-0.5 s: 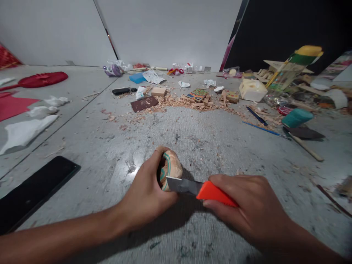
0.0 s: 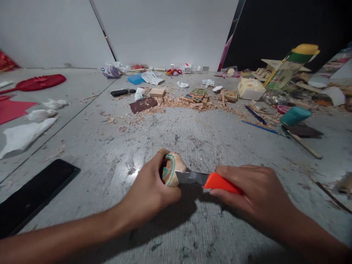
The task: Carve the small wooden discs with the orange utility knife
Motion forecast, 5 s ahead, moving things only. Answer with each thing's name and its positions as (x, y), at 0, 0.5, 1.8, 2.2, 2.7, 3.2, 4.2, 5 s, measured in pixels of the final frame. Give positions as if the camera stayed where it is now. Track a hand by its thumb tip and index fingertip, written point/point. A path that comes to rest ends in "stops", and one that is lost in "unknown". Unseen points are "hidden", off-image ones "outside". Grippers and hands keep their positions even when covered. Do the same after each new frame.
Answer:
small wooden disc with green markings: (172, 169) (168, 177) (173, 184) (169, 180) (172, 177) (175, 178) (174, 186) (176, 178)
orange utility knife: (212, 182) (297, 126) (212, 195) (266, 127) (211, 200) (209, 198) (282, 120) (210, 206)
left hand: (176, 189)/(173, 173) (170, 194)/(169, 176) (185, 211)/(181, 191) (179, 213)/(183, 182) (193, 194)/(182, 175) (184, 200)/(182, 180) (177, 215)/(185, 184) (192, 197)/(181, 177)
right hand: (211, 190)/(221, 188) (283, 124)/(280, 139) (205, 209)/(219, 204) (259, 123)/(261, 135) (212, 209)/(215, 204) (209, 206)/(215, 201) (271, 119)/(267, 136) (206, 218)/(217, 212)

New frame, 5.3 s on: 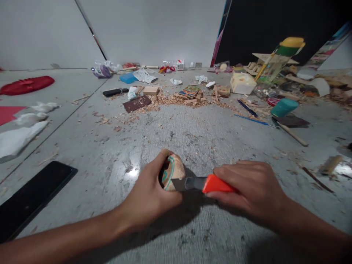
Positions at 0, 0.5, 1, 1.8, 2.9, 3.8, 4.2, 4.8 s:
small wooden disc with green markings: (172, 172) (168, 170) (170, 167) (167, 170) (171, 188) (175, 173) (170, 179) (174, 174)
orange utility knife: (211, 184) (229, 141) (214, 181) (254, 131) (234, 143) (215, 188) stops
left hand: (179, 189)/(175, 175) (173, 191)/(170, 174) (183, 180)/(173, 161) (183, 185)/(170, 166) (185, 196)/(177, 174) (182, 188)/(176, 164) (185, 188)/(174, 169) (182, 186)/(174, 162)
right hand: (207, 194)/(214, 187) (231, 145)/(238, 151) (208, 187)/(221, 191) (249, 131)/(245, 132) (231, 152)/(226, 152) (214, 194)/(203, 175) unknown

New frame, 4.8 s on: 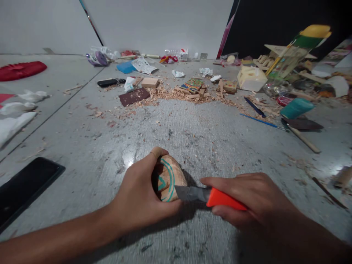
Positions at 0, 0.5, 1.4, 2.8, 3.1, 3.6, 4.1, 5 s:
small wooden disc with green markings: (169, 179) (169, 185) (170, 187) (176, 195) (168, 188) (167, 202) (170, 195) (164, 192)
orange utility knife: (215, 197) (220, 201) (214, 212) (206, 211) (201, 207) (202, 212) (199, 216) (199, 214)
left hand: (178, 193)/(170, 166) (179, 215)/(174, 182) (184, 214)/(188, 166) (210, 257)/(203, 173) (213, 233)/(192, 177) outside/(196, 178) (213, 243)/(198, 195) (212, 242)/(185, 180)
right hand: (216, 203)/(203, 183) (226, 186)/(216, 169) (216, 235)/(202, 203) (205, 226)/(199, 199) (201, 223)/(194, 195) (200, 224)/(192, 201) (195, 226)/(187, 202) (199, 228)/(188, 198)

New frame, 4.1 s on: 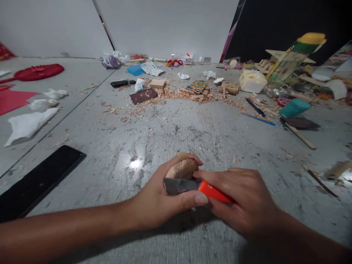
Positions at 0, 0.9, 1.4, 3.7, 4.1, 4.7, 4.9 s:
small wooden disc with green markings: (181, 172) (176, 170) (177, 172) hidden (182, 183) (172, 168) (172, 165)
orange utility knife: (205, 189) (205, 187) (207, 189) hidden (211, 168) (206, 187) (206, 187)
left hand: (217, 203)/(204, 173) (216, 203)/(192, 163) (210, 208)/(192, 160) unknown

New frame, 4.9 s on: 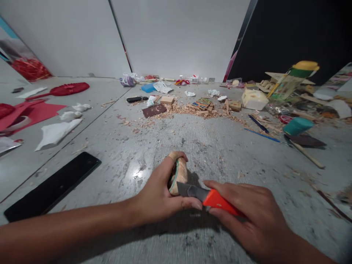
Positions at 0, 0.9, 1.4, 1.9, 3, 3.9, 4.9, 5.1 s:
small wooden disc with green markings: (179, 176) (176, 178) (184, 183) (180, 193) (180, 189) (183, 186) (180, 181) (182, 181)
orange utility knife: (211, 199) (218, 188) (217, 190) (220, 195) (216, 201) (213, 207) (227, 181) (214, 199)
left hand: (208, 205)/(187, 166) (195, 181)/(177, 175) (193, 200)/(199, 180) (192, 215)/(197, 186) (198, 217)/(198, 181) (193, 201)/(191, 179) (191, 200)/(188, 168) (188, 200)/(188, 173)
right hand: (214, 204)/(205, 186) (218, 191)/(209, 183) (218, 192)/(207, 185) (221, 201)/(209, 182) (218, 210)/(211, 200) (214, 218)/(204, 201) (226, 186)/(219, 180) (217, 208)/(208, 195)

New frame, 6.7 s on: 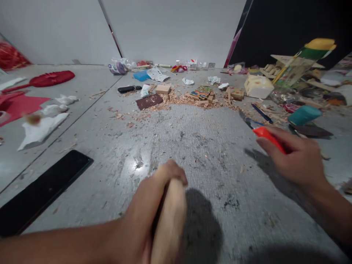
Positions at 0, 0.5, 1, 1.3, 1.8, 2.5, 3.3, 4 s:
small wooden disc with green markings: (170, 222) (182, 184) (181, 188) (180, 188) (179, 192) (180, 190) (179, 183) (179, 184)
orange utility knife: (261, 132) (219, 202) (216, 206) (216, 206) (219, 212) (215, 205) (212, 206) (212, 206)
left hand: (178, 213)/(178, 183) (195, 216)/(202, 161) (217, 238)/(199, 176) (215, 227)/(197, 172) (209, 241)/(202, 168) (210, 234)/(203, 181) (223, 225)/(190, 177) (219, 229)/(192, 177)
right hand: (254, 145)/(243, 140) (223, 219)/(208, 193) (220, 216)/(205, 196) (222, 215)/(208, 195) (225, 222)/(210, 194) (219, 211)/(204, 194) (216, 211)/(202, 191) (214, 214)/(200, 193)

